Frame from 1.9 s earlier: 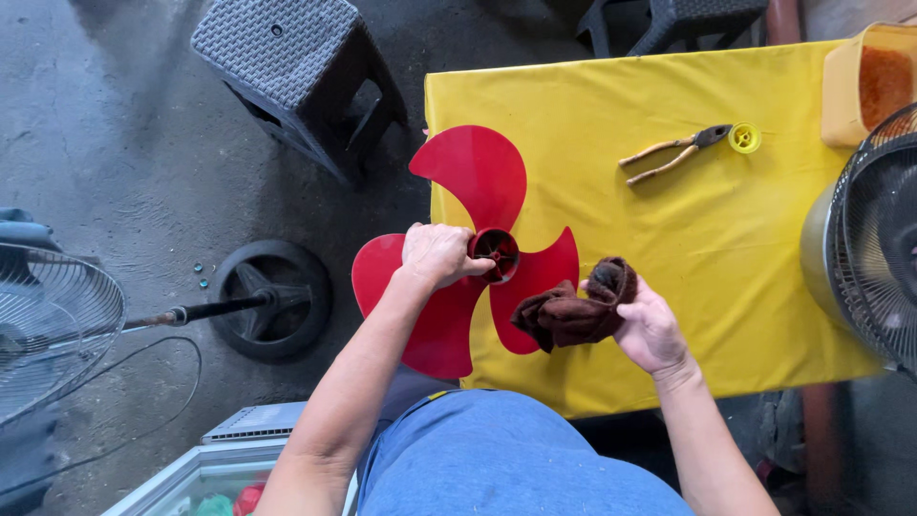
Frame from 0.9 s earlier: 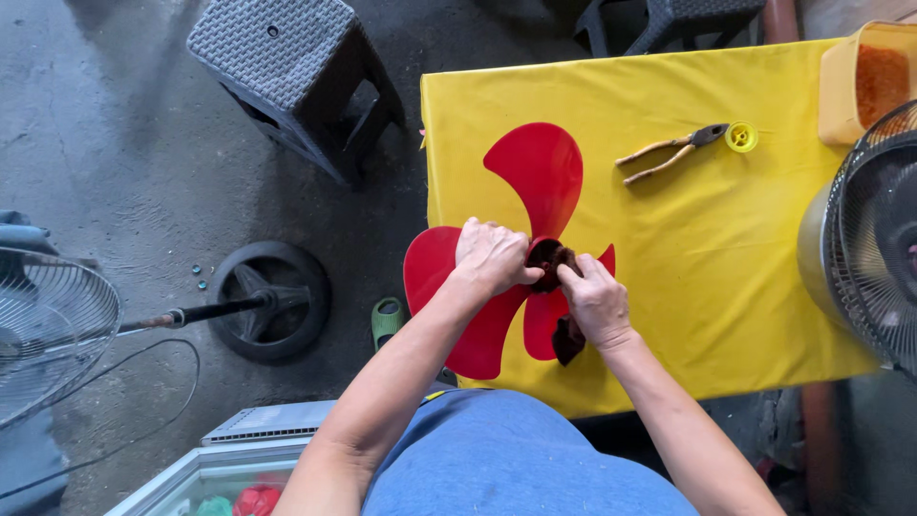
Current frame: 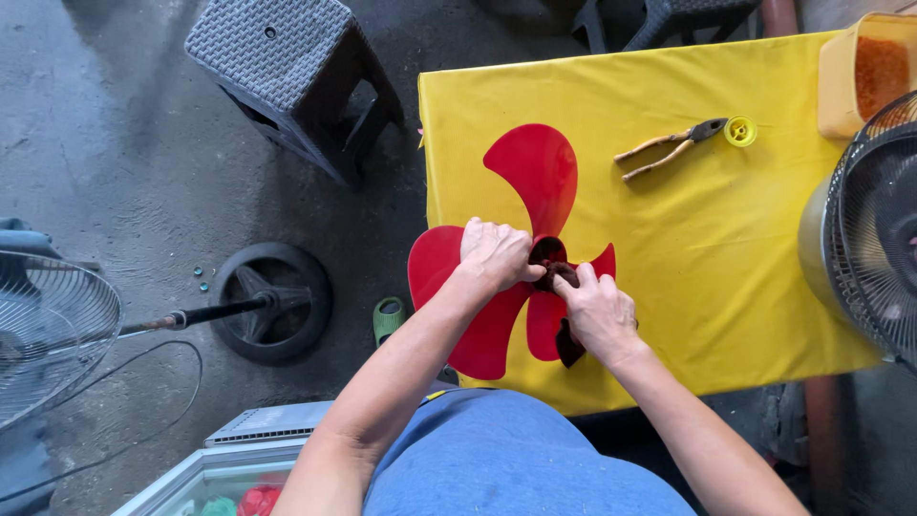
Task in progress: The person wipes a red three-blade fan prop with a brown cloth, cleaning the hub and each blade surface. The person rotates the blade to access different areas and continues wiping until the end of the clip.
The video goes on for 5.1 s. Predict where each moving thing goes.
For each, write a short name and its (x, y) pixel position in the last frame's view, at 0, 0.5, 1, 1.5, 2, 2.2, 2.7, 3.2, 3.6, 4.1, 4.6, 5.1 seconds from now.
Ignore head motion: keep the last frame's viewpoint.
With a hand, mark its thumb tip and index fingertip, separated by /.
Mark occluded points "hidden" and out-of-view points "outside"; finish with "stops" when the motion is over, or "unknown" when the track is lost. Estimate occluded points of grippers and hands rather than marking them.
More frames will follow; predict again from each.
red three-blade fan propeller: (547, 264) (550, 267) (552, 282) (552, 285) (540, 279) (527, 270) (501, 257) (501, 257) (501, 257) (504, 256) (499, 252) (504, 248)
brown cloth: (569, 318) (568, 335) (568, 347) (573, 351) (572, 341) (579, 336) (581, 317) (634, 330) (653, 354) (762, 423) (642, 334) (593, 282)
left hand: (541, 277)/(508, 263) (543, 283)/(515, 261) (546, 295)/(518, 277) (547, 298)/(521, 276) (535, 290)/(510, 270) (524, 278)/(498, 264) (585, 317)/(572, 287) (637, 296)/(638, 290) (710, 348)/(722, 344) (501, 241)/(493, 228) (496, 289)/(472, 236) (503, 281)/(484, 231)
right hand: (575, 301)/(552, 280) (560, 299)/(559, 285) (571, 324)/(561, 305) (565, 321)/(549, 311) (576, 311)/(561, 299) (601, 299)/(576, 300) (604, 312)/(585, 275) (694, 370)/(690, 356) (669, 369)/(666, 343) (883, 420)/(861, 410) (680, 309)/(666, 301) (578, 263)/(580, 247)

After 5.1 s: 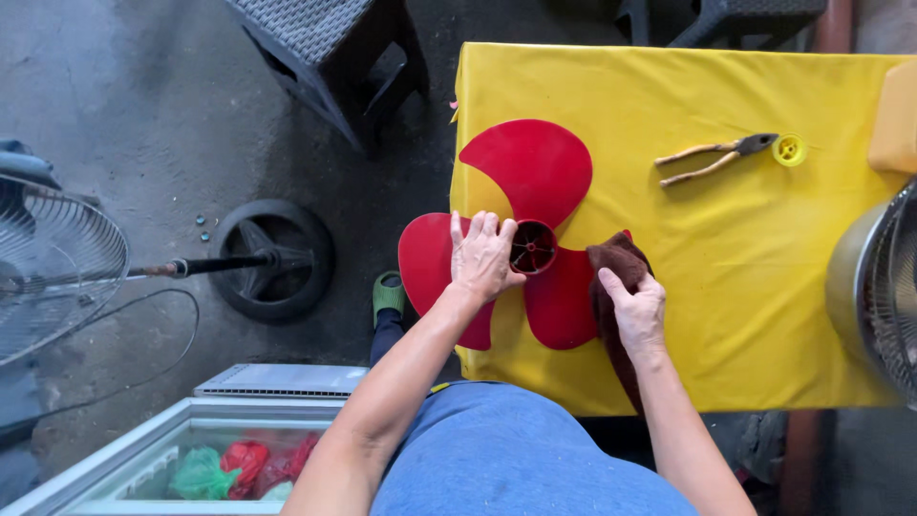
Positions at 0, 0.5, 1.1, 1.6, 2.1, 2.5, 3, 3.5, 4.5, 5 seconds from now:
red three-blade fan propeller: (530, 247) (574, 247) (575, 269) (569, 264) (564, 261) (553, 252) (562, 254) (566, 260) stops
brown cloth: (616, 294) (623, 323) (629, 345) (608, 340) (628, 353) (630, 345) (616, 335) (619, 349) (631, 359) (628, 320)
left hand: (521, 279)/(509, 226) (552, 276)/(560, 225) (543, 301)/(560, 248) (548, 281)/(558, 237) (535, 288)/(553, 237) (526, 281)/(540, 229) (535, 283)/(549, 230) (541, 284)/(556, 233) (535, 285)/(552, 239) (537, 293)/(553, 245)
right hand: (603, 272)/(607, 256) (606, 291)/(591, 256) (594, 280)/(585, 267) (586, 311)/(583, 299) (597, 275)/(605, 276) (627, 292)/(624, 279) (617, 284)/(612, 275) (587, 277)/(581, 273) (567, 290)/(574, 296) (576, 296)/(575, 289)

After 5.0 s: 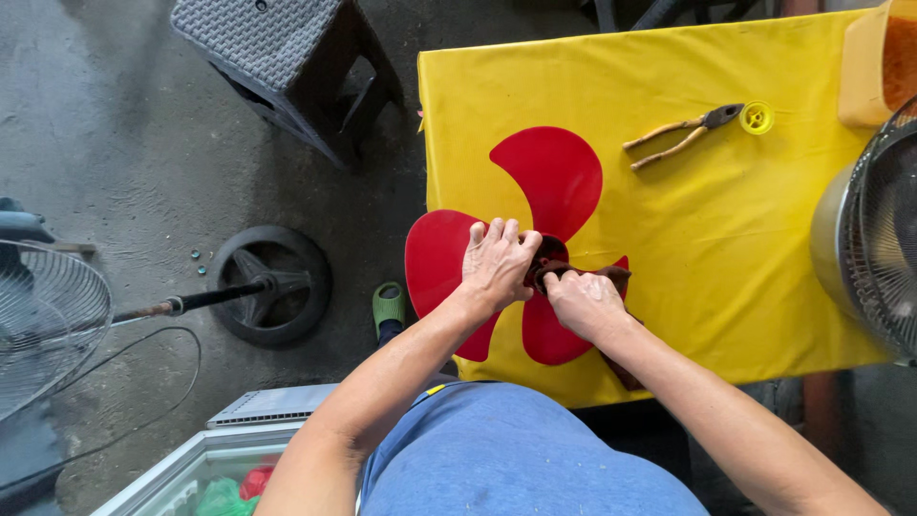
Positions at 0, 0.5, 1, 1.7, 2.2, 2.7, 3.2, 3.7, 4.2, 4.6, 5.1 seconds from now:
red three-blade fan propeller: (543, 262) (524, 265) (484, 222) (368, 217) (402, 211) (468, 197) (513, 244) (529, 263) (526, 265) (527, 260) (516, 274)
brown cloth: (613, 308) (605, 334) (686, 336) (627, 338) (618, 342) (614, 343) (614, 332) (524, 308) (517, 303) (519, 298) (524, 322)
left hand: (519, 291)/(528, 242) (512, 301)/(503, 248) (488, 259)/(457, 212) (351, 261)/(397, 230) (384, 253)/(431, 226) (456, 228)/(458, 205) (515, 279)/(481, 228) (521, 284)/(496, 247) (508, 290)/(504, 250) (516, 276)/(498, 245) (499, 301)/(496, 250)
right hand: (560, 290)/(558, 283) (580, 292)/(567, 277) (726, 314)/(720, 293) (645, 314)/(645, 297) (630, 320)/(630, 302) (624, 323)/(622, 306) (613, 321)/(607, 297) (534, 265)/(514, 265) (521, 278)/(510, 272) (532, 269)/(519, 257) (523, 295)/(512, 285)

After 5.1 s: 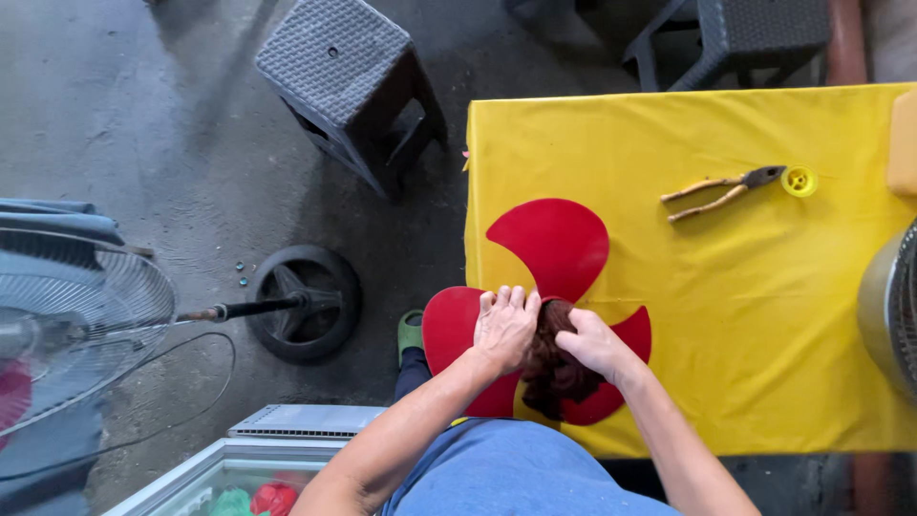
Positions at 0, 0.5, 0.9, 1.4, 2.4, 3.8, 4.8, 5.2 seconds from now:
red three-blade fan propeller: (552, 315) (551, 308) (547, 311) (556, 309) (546, 292) stops
brown cloth: (556, 364) (567, 354) (572, 354) (587, 366) (611, 365) (642, 392) (655, 397) (635, 385)
left hand: (532, 340)/(533, 290) (536, 348)/(535, 281) (535, 346)/(530, 284) (540, 345)/(535, 279) (549, 326)/(517, 282) (596, 295)/(599, 293) (650, 309)/(648, 305) (608, 373)/(614, 364)
right hand: (557, 337)/(546, 325) (570, 323)/(553, 313) (581, 327)/(560, 309) (591, 343)/(575, 317) (623, 346)/(616, 321) (677, 364)/(641, 349) (703, 462)/(696, 444) (639, 380)/(649, 341)

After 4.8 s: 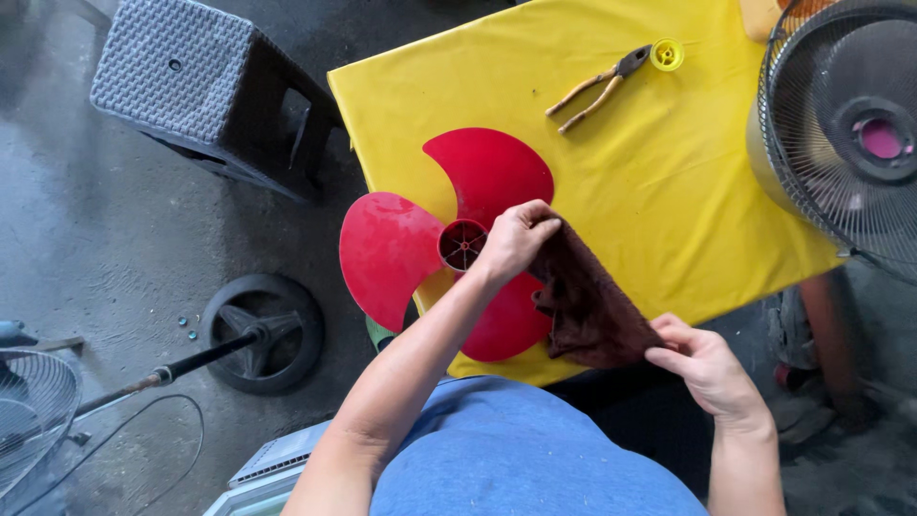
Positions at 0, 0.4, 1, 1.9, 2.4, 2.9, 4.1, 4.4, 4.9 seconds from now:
red three-blade fan propeller: (463, 245) (463, 245) (481, 262) (498, 270) (494, 267) (493, 265) (442, 218) (438, 203) (420, 139)
brown cloth: (587, 305) (568, 301) (520, 329) (497, 334) (496, 332) (515, 321) (618, 344) (613, 339) (608, 332)
left hand: (558, 224)/(557, 221) (539, 298)/(544, 287) (414, 234)/(383, 216) (424, 264)/(399, 268) (420, 261)/(398, 273) (431, 261)/(429, 245) (417, 219)/(390, 230) (369, 208)/(370, 204) (450, 220)/(463, 198)
right hand: (646, 349)/(636, 335) (569, 294)/(571, 255) (499, 312)/(490, 277) (484, 294)/(478, 286) (490, 288)/(485, 278) (523, 273)/(509, 261) (603, 304)/(615, 287) (599, 294)/(611, 280) (593, 293)/(603, 275)

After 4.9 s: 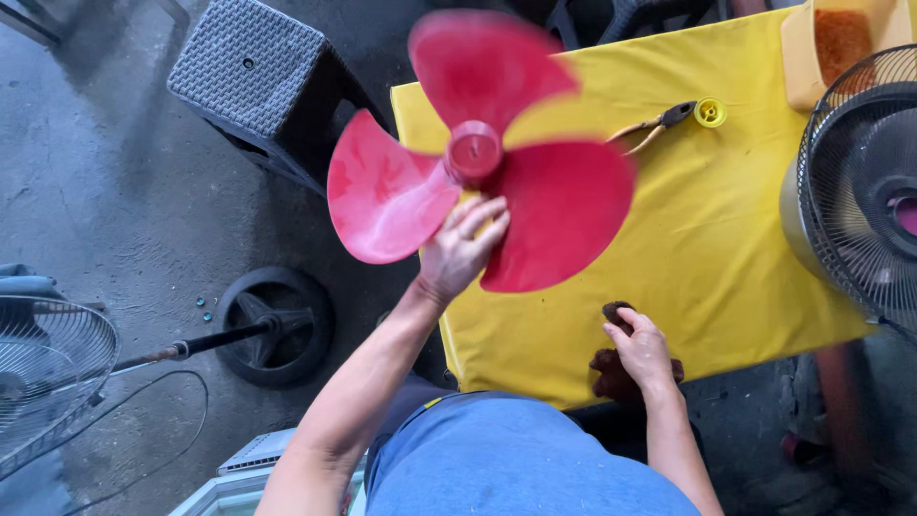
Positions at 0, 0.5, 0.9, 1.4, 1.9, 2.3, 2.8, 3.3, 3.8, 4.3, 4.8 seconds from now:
red three-blade fan propeller: (474, 155) (467, 137) (547, 274) (577, 282) (575, 280) (563, 282) stops
brown cloth: (619, 367) (617, 367) (638, 343) (617, 342) (651, 287) (639, 288) (628, 308) (628, 304) (626, 306) (623, 303) (634, 297)
left hand: (490, 233)/(506, 214) (407, 137)/(420, 128) (479, 242)/(497, 248) (562, 281)/(514, 258) (562, 280)/(544, 277) (555, 321)/(534, 274) (560, 319)/(537, 279) (560, 317)/(536, 273) (559, 318)/(534, 282) (563, 318)/(539, 282) (557, 313)/(537, 272)
right hand: (608, 326)/(619, 311) (612, 325)/(630, 305) (659, 307)/(674, 297) (612, 324)/(616, 300) (615, 299)/(595, 290) (585, 308)/(576, 290) (612, 310)/(608, 298) (584, 313)/(574, 294) (572, 310)/(573, 300) (591, 316)/(578, 306) (576, 308)/(570, 303)

